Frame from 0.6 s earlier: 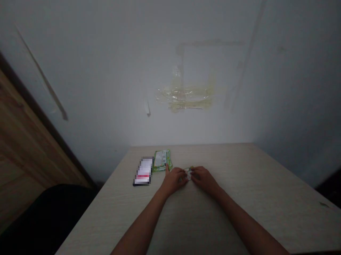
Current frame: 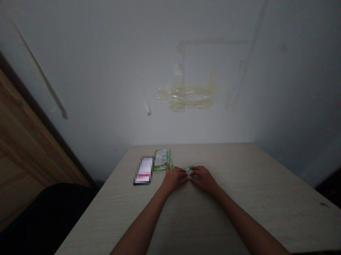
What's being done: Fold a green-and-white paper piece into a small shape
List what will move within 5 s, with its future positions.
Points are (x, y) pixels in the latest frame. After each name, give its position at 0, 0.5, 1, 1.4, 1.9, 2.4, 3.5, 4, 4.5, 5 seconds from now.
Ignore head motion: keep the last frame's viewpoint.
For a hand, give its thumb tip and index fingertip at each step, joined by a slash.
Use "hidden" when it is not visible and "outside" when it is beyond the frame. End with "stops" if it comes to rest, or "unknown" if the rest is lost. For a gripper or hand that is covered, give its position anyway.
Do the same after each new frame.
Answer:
left hand: (188, 179)/(189, 178) (188, 177)/(188, 176) (184, 175)/(187, 168) (185, 178)/(190, 173) stops

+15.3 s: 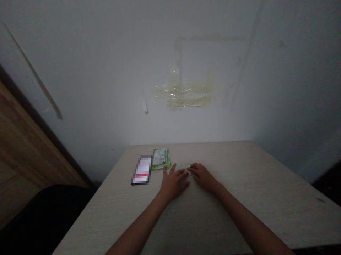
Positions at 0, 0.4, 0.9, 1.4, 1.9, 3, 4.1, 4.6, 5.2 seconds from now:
left hand: (189, 183)/(189, 174) (189, 184)/(191, 175) (190, 185)/(191, 177) (186, 180)/(187, 173) (186, 178)/(186, 171) (181, 174)/(180, 169) (182, 175)/(182, 172) stops

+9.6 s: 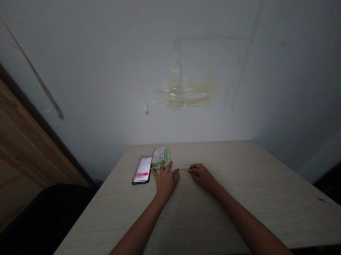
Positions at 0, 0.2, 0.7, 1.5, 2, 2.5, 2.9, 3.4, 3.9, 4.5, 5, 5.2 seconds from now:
left hand: (179, 174)/(180, 169) (179, 174)/(180, 170) (180, 173)/(179, 173) (184, 175)/(179, 169) (188, 177)/(179, 170) (185, 178)/(186, 174) (181, 174)/(181, 171) stops

